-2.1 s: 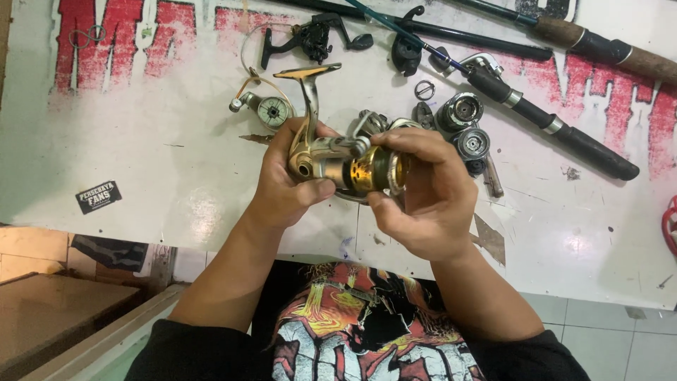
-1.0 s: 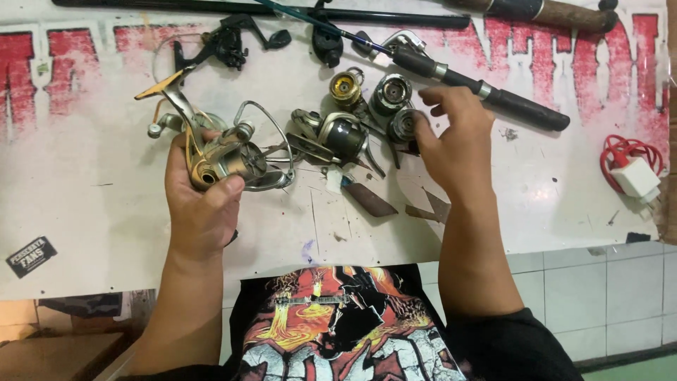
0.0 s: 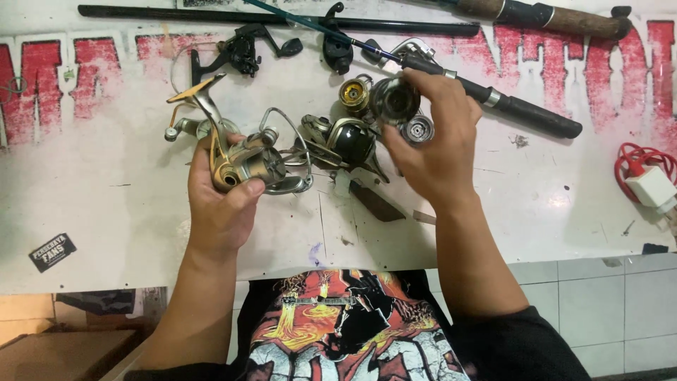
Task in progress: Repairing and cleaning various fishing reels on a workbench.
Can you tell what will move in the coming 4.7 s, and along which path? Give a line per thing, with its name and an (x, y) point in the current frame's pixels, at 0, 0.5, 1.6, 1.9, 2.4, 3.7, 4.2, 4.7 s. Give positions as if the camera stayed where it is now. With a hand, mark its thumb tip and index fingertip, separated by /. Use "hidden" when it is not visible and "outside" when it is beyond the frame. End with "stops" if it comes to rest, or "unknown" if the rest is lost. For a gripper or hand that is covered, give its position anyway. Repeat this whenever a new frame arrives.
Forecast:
gold and silver spinning reel body: (245, 165) (250, 167) (268, 173) (259, 174) (251, 181) (245, 179) (232, 165) (205, 150)
black and chrome spool with pale line: (395, 99) (351, 142) (323, 156) (314, 166) (287, 198) (314, 199) (411, 95) (390, 106)
left hand: (258, 182)/(236, 141) (265, 184)/(243, 141) (285, 191)/(259, 146) (275, 194)/(251, 148) (257, 206)/(253, 157) (243, 203)/(249, 161) (229, 187)/(213, 135) (186, 168)/(187, 130)
right hand: (388, 123)/(405, 79) (350, 157)/(368, 112) (345, 172)/(350, 116) (332, 186)/(345, 125) (275, 229)/(310, 167) (308, 228)/(335, 165) (405, 114)/(420, 73) (393, 124)/(412, 93)

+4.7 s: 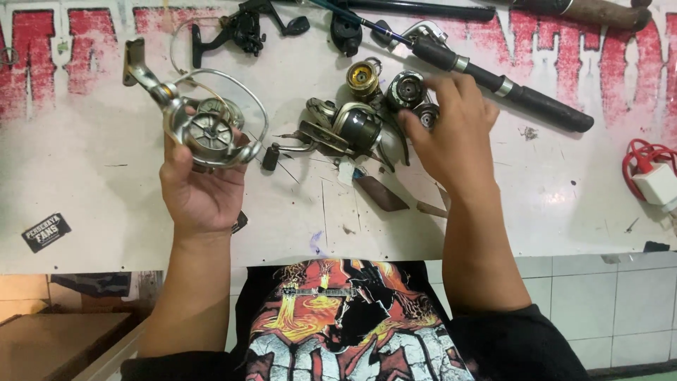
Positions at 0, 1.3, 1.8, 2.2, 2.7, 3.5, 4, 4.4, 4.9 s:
gold and silver spinning reel body: (205, 132) (198, 130) (206, 156) (199, 156) (226, 147) (252, 164) (243, 168) (241, 170) (252, 167)
blue-grey spool: (425, 116) (307, 77) (293, 89) (271, 106) (303, 62) (322, 146) (298, 169) (279, 191) (283, 190)
left hand: (185, 150)/(187, 110) (196, 148)/(180, 117) (202, 176)/(189, 123) (198, 176)/(181, 123) (230, 164)/(213, 116) (277, 183)/(246, 138) (258, 186)/(243, 137) (235, 199)/(245, 145) (246, 195)/(259, 137)
right hand: (401, 115)/(422, 83) (299, 93)/(300, 49) (319, 93)/(319, 76) (277, 127)/(260, 75) (312, 94)/(319, 50) (314, 178)/(314, 113) (293, 198)/(287, 124) (269, 214)/(276, 153) (253, 217)/(275, 154)

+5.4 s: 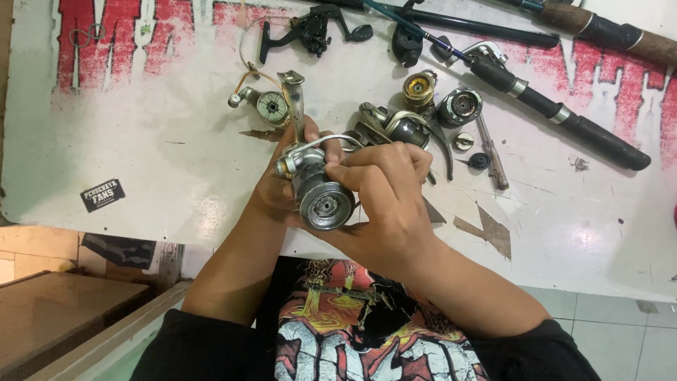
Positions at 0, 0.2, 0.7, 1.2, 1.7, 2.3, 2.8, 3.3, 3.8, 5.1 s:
gold and silver spinning reel body: (303, 165) (305, 163) (319, 152) (331, 145) (323, 154) (310, 164) (305, 169) (303, 169) (309, 150) (253, 124)
blue-grey spool: (325, 202) (331, 195) (384, 156) (400, 142) (374, 164) (339, 196) (334, 207) (335, 204) (414, 158) hidden
silver spinning reel with black rotor: (397, 128) (397, 128) (397, 128) (397, 128) (397, 128) (397, 128) (397, 128) (397, 128) (397, 128) (390, 146)
left hand: (292, 192)/(312, 142) (295, 193)/(316, 141) (339, 176)/(322, 127) (357, 172)/(332, 119) (339, 185)/(338, 130) (305, 195)/(325, 148) (300, 202)/(321, 154) (303, 204)/(320, 155) (314, 177)/(312, 126) (253, 140)/(234, 112)
right hand: (290, 225)/(336, 171) (297, 217)/(343, 165) (368, 193)/(383, 128) (385, 174)/(404, 113) (349, 203)/(394, 111) (332, 210)/(342, 168) (325, 225)/(344, 182) (312, 225)/(350, 180) (383, 193)/(440, 125) (408, 178)/(423, 146)

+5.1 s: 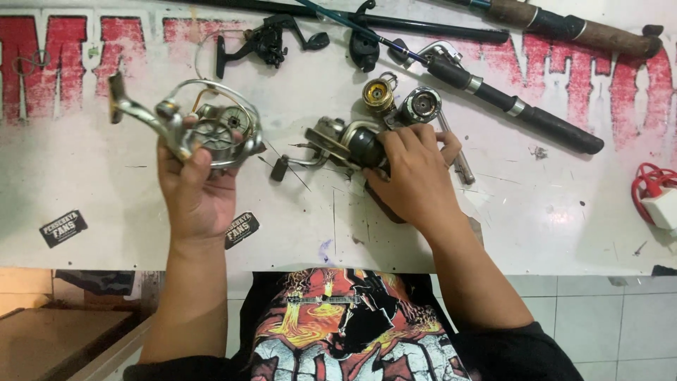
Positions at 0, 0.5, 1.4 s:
gold and silver spinning reel body: (201, 135) (201, 134) (232, 141)
silver spinning reel with black rotor: (350, 144) (328, 149) (335, 146)
left hand: (202, 152)/(179, 124) (201, 152)/(178, 126) (241, 159)/(216, 121)
right hand: (372, 174)/(383, 141) (342, 182)/(351, 150) (401, 219)/(398, 186)

